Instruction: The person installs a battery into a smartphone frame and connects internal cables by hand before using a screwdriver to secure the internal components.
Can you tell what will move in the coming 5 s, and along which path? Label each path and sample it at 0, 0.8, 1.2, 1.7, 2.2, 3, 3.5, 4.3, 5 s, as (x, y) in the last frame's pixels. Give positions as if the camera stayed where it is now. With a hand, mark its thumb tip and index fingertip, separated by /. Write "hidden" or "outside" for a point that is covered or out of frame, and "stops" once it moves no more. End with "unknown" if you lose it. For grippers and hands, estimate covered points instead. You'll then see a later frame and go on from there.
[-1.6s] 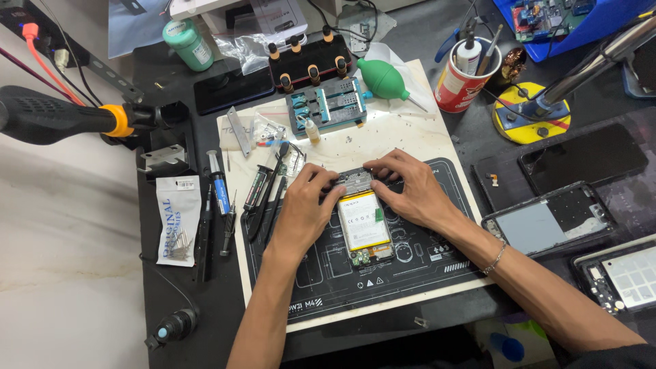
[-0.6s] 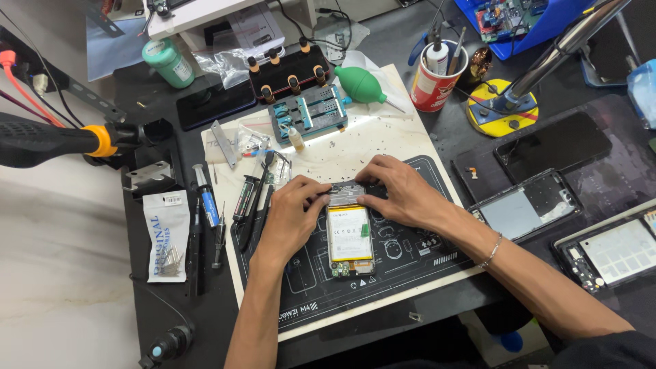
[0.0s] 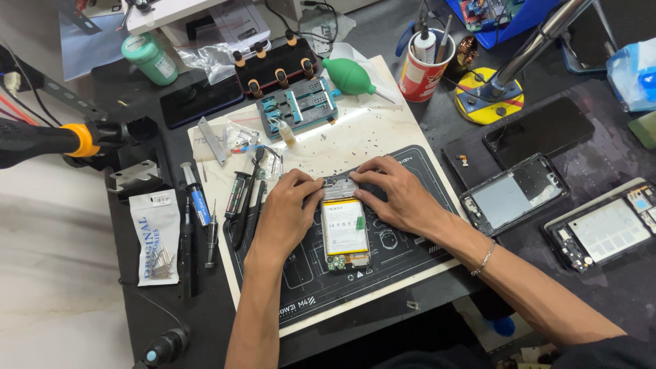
left hand: (322, 192)/(322, 182) (318, 194)/(317, 183) (319, 192)/(317, 183) (320, 196)/(317, 187) (317, 207)/(337, 175) (326, 198)/(334, 177) (336, 199)/(330, 178) (340, 200)/(333, 177) (342, 198)/(333, 181)
right hand: (357, 196)/(354, 178) (360, 199)/(353, 184) (357, 210)/(355, 184) (359, 211)/(357, 195) (359, 211)/(357, 193) (360, 210)/(356, 178) (360, 207)/(356, 189) stops

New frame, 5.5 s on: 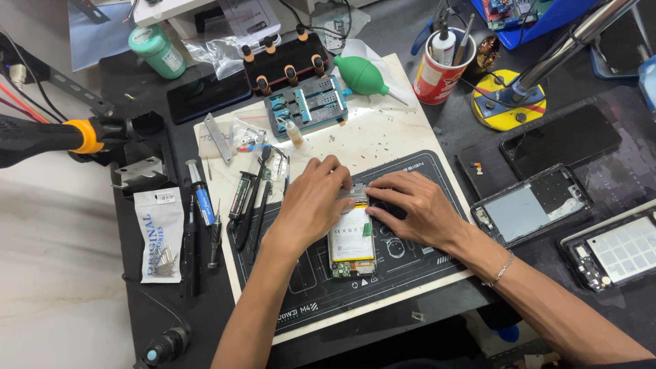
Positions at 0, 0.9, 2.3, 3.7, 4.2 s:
opened smartphone with white battery: (352, 232) (352, 231) (353, 230) (351, 219) (350, 217)
grey metal motherboard cover: (356, 193) (347, 194) (350, 194) (347, 185) (345, 181)
left hand: (351, 205)/(345, 188) (324, 194)/(326, 179) (331, 202)/(330, 178) (325, 185)/(324, 173) (323, 175)/(322, 170)
right hand: (371, 212)/(370, 192) (371, 208)/(370, 179) (373, 212)/(371, 181) (370, 204)/(368, 172) (370, 199)/(367, 174)

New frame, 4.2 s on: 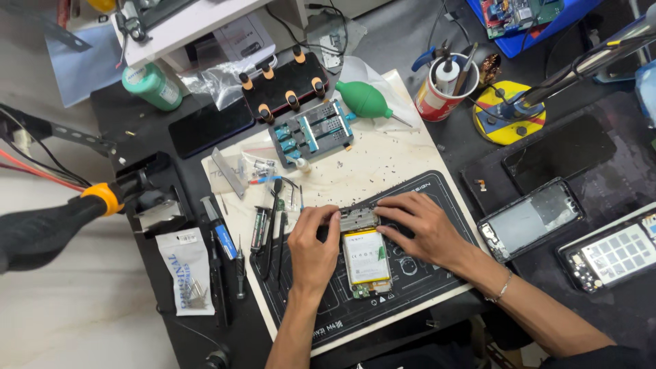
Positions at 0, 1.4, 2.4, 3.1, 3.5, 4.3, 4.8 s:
left hand: (337, 216)/(335, 211) (353, 230)/(345, 210) (358, 240)/(357, 213) (334, 254)/(333, 231) (337, 250)/(333, 224) (332, 247)/(336, 227) (339, 247)/(337, 225)
right hand: (381, 232)/(378, 210) (384, 236)/(372, 219) (387, 239)/(367, 218) (388, 237)/(357, 216) (389, 242)/(358, 218) (375, 236)/(371, 205) (372, 229)/(369, 211)

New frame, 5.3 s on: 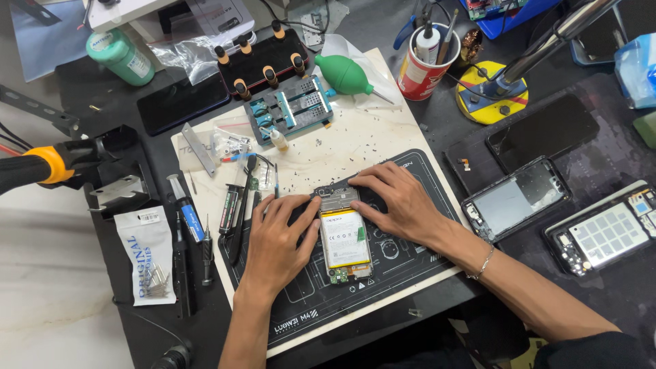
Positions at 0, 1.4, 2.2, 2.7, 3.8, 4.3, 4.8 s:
grey metal motherboard cover: (338, 199) (365, 173) (364, 174) (351, 189) (337, 202) stops
right hand: (354, 207)/(354, 183) (383, 168)/(381, 158) (382, 169)/(380, 159) (372, 186)/(372, 176) (357, 202)/(352, 190) (357, 213)/(352, 186) (360, 206)/(350, 186)

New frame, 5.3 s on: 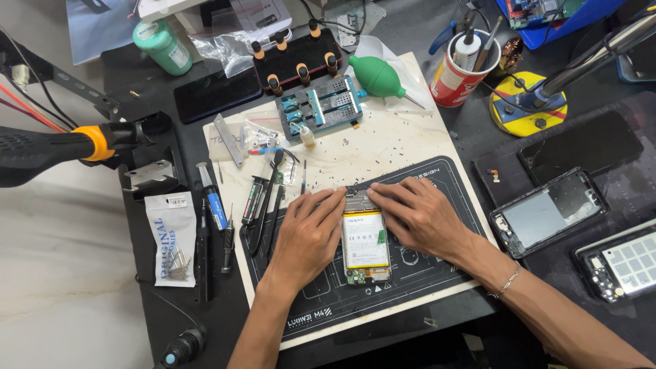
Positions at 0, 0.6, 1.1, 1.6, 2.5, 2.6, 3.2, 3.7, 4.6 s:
thin metal blade tool with blue band: (303, 181) (303, 181) (303, 181) (303, 181) (303, 181) (303, 181) (303, 181) (303, 181) (298, 202)
left hand: (337, 225)/(342, 202) (353, 219)/(354, 188) (358, 217)/(359, 185) (359, 211)/(359, 185) (358, 217)/(361, 188) (359, 218)/(361, 188) (361, 221)/(362, 190) (361, 232)/(359, 196) (307, 229)/(292, 230)
right hand: (386, 217)/(372, 192) (385, 217)/(375, 196) (385, 214)/(377, 198) (382, 212)/(378, 188) (413, 217)/(387, 200) (409, 213)/(385, 198) (409, 216)/(376, 192) stops

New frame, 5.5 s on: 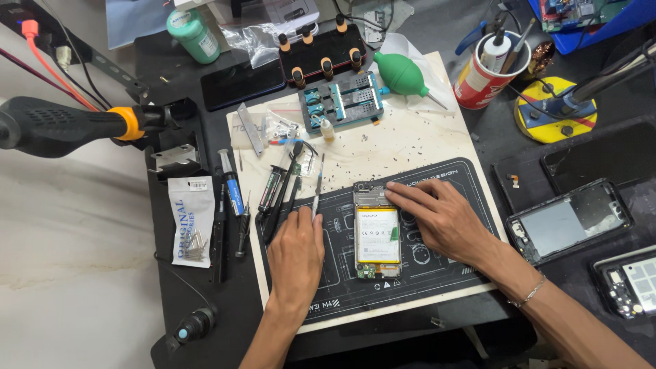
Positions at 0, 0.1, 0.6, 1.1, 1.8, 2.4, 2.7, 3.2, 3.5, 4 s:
thin metal blade tool with blue band: (318, 190) (317, 189) (318, 188) (317, 191) (309, 184) (309, 180) (315, 181) (315, 181) (314, 187) (340, 193)
left hand: (318, 217)/(310, 225) (318, 218)/(310, 224) (319, 217)/(312, 228) (315, 217)/(312, 223) (301, 227)/(296, 199) (309, 203)/(300, 212) (311, 200)/(302, 210) (305, 209)/(290, 192) (304, 207)/(298, 205) (336, 222)/(325, 229)
right hand: (419, 214)/(389, 193) (419, 214)/(388, 193) (418, 214)/(388, 192) (418, 215)/(389, 193) (418, 214)/(387, 192) (416, 215)/(387, 193) (417, 215)/(387, 192) (415, 216)/(389, 194) (415, 216)/(389, 194) (408, 231)/(392, 192)

